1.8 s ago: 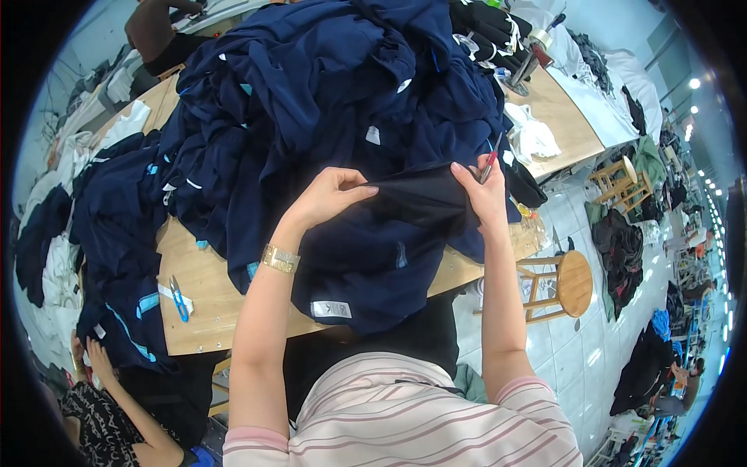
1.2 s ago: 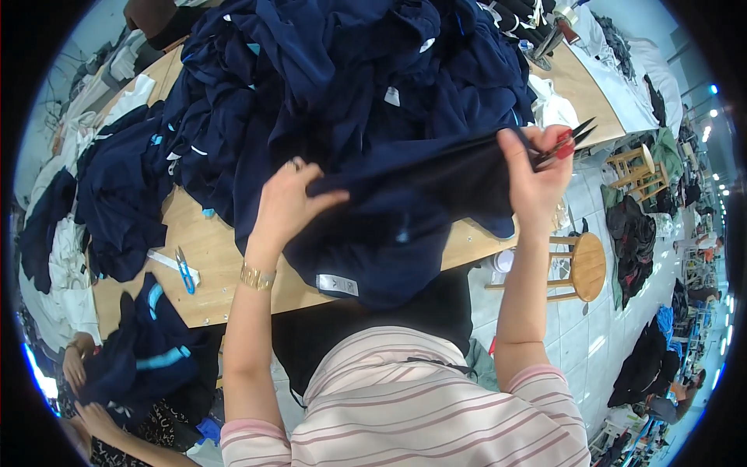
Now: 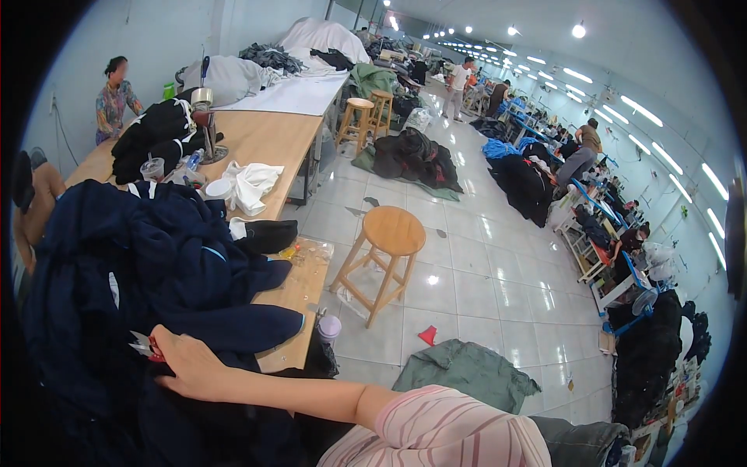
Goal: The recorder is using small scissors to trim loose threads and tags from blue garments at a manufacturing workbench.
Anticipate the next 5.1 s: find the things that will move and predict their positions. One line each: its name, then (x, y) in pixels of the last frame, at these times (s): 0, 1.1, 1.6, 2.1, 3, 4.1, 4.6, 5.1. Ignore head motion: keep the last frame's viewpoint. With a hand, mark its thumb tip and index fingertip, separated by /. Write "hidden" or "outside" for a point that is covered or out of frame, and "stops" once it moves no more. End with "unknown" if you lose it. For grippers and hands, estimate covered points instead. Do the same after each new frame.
red-handled thread snips: (149, 347) (217, 385) (197, 343) (243, 382) hidden (185, 369) (175, 386) (165, 404)
navy garment with blue stripe and white label: (204, 403) (221, 436) (181, 466) (224, 435) (209, 453) (205, 452) (201, 465) outside
left hand: outside (178, 449)/(178, 440) outside/(127, 459) (193, 457)/(197, 455) outside (188, 451)/(182, 450) outside/(179, 464) outside
right hand: (164, 376)/(161, 345) (206, 412)/(218, 389) (189, 394)/(198, 362) (227, 406)/(241, 389) (270, 436)/(261, 435) (182, 389)/(184, 372) (182, 426)/(179, 414) outside/(184, 456)

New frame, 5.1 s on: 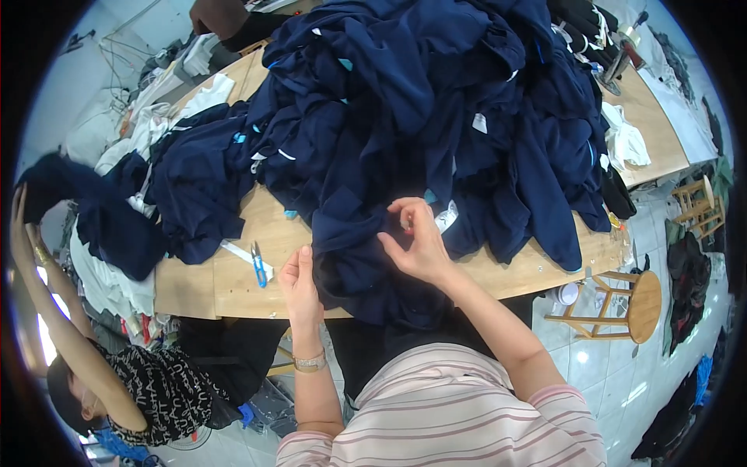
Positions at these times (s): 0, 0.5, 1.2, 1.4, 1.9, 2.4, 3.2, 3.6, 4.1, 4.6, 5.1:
red-handled thread snips: (442, 174) (417, 172) (472, 241) (438, 252) (636, 217) (463, 226) (419, 242) (396, 251) (382, 257) (417, 228) (436, 256)
navy garment with blue stripe and white label: (368, 257) (362, 267) (380, 280) (379, 285) (391, 249) (393, 273) (394, 275) (401, 277) (399, 283) (385, 277) (396, 281)
left hand: (304, 246)/(319, 245) (272, 230)/(298, 255) (327, 278)/(316, 296) (345, 278)/(323, 283) (248, 269)/(265, 254) (295, 289)/(302, 291) (341, 260)/(325, 236) (366, 268)/(338, 230) (367, 270)/(337, 231) (304, 275)/(278, 251) (362, 268)/(356, 260)
right hand: (386, 235)/(398, 213) (385, 187)/(403, 189) (442, 251)/(460, 252) (415, 269)/(436, 256) (584, 183)/(610, 206) (423, 256)/(437, 254) (388, 234)/(404, 239) (394, 260)/(413, 257) (381, 267)/(408, 260) (400, 246)/(419, 236) (424, 275)/(437, 256)

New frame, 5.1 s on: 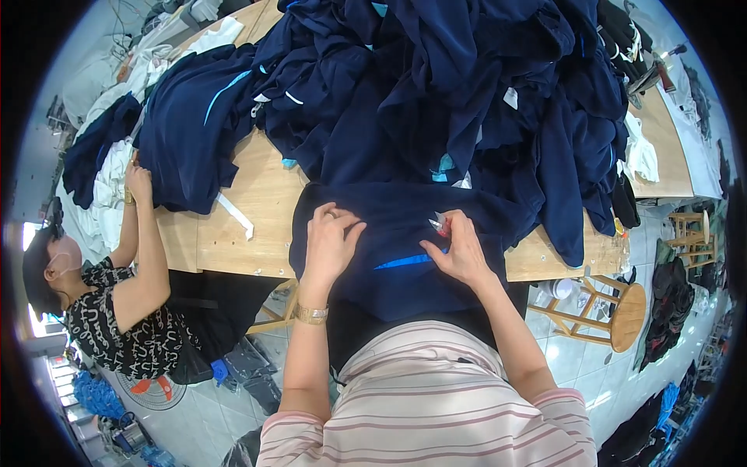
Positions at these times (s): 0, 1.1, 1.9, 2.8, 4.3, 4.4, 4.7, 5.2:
red-handled thread snips: (441, 225) (446, 224) (434, 225) (412, 234) hidden hidden (488, 233) (458, 236)
navy garment with blue stripe and white label: (397, 245) (405, 248) (404, 248) (398, 251) (377, 239) (374, 241) (386, 248) (374, 239)
left hand: (362, 227)/(356, 217) (380, 206)/(383, 213) (376, 205)/(377, 196) (377, 207)/(375, 196) (272, 201)/(271, 197) (272, 203)/(270, 199) (354, 200)/(349, 195) (426, 231)/(416, 241)
right hand: (426, 243)/(443, 225) (419, 225)/(439, 230) (416, 234)/(433, 230) (405, 246)/(423, 240) (411, 304)/(420, 299) (414, 299)/(426, 296) (460, 235)/(473, 239) (438, 240)/(449, 243)

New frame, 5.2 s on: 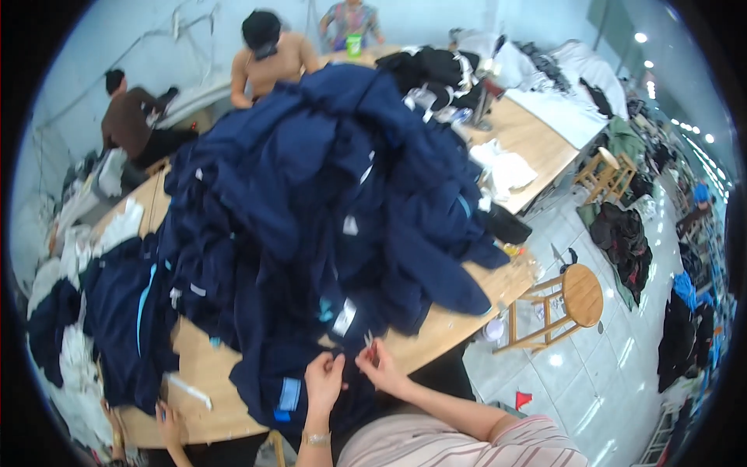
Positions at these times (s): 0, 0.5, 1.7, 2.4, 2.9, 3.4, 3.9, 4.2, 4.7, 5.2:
red-handled thread snips: (371, 347) (391, 326) (395, 303) (354, 333) (357, 335) (369, 338) (398, 299) (409, 294) (404, 295) (389, 300)
navy garment with blue stripe and white label: (303, 379) (311, 368) (301, 356) (296, 350) (296, 349) (297, 350) (311, 359) (312, 358) (322, 362) (322, 363)
left hand: (342, 356)/(338, 367) (342, 339)/(360, 340) (316, 337)/(332, 335) (320, 339)/(337, 335) (319, 338)/(337, 335) (328, 341)/(344, 341) (347, 346)/(337, 323) (361, 356)/(347, 345) (320, 333)/(324, 336) (343, 339)/(330, 323)
right hand: (356, 357)/(368, 355) (369, 337)/(384, 333) (370, 319)/(383, 314) (349, 344)/(369, 338) (353, 347)/(372, 338) (350, 351)/(368, 332) (374, 321)/(388, 319) (380, 313)/(396, 311) (376, 316)/(393, 313) (365, 321)/(380, 319)

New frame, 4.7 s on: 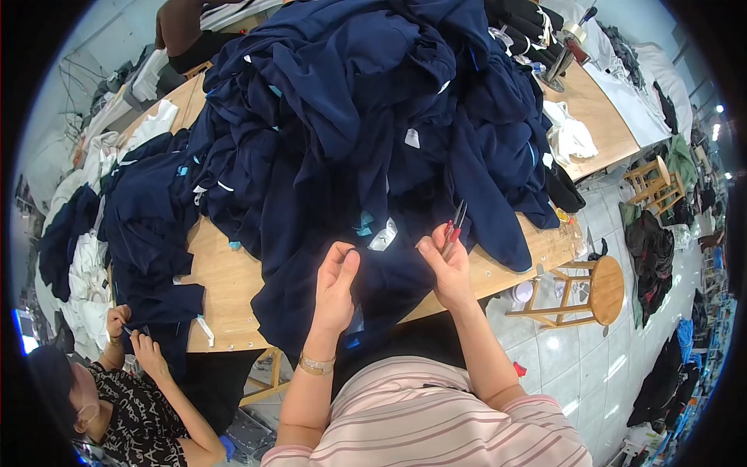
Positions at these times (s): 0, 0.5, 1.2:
red-handled thread snips: (454, 229) (437, 231) (404, 272)
left hand: (355, 252)/(358, 257) (379, 264)/(368, 243) (370, 258)/(358, 229)
right hand: (419, 245)/(437, 245) (406, 248)/(422, 249) (398, 285)/(422, 274)

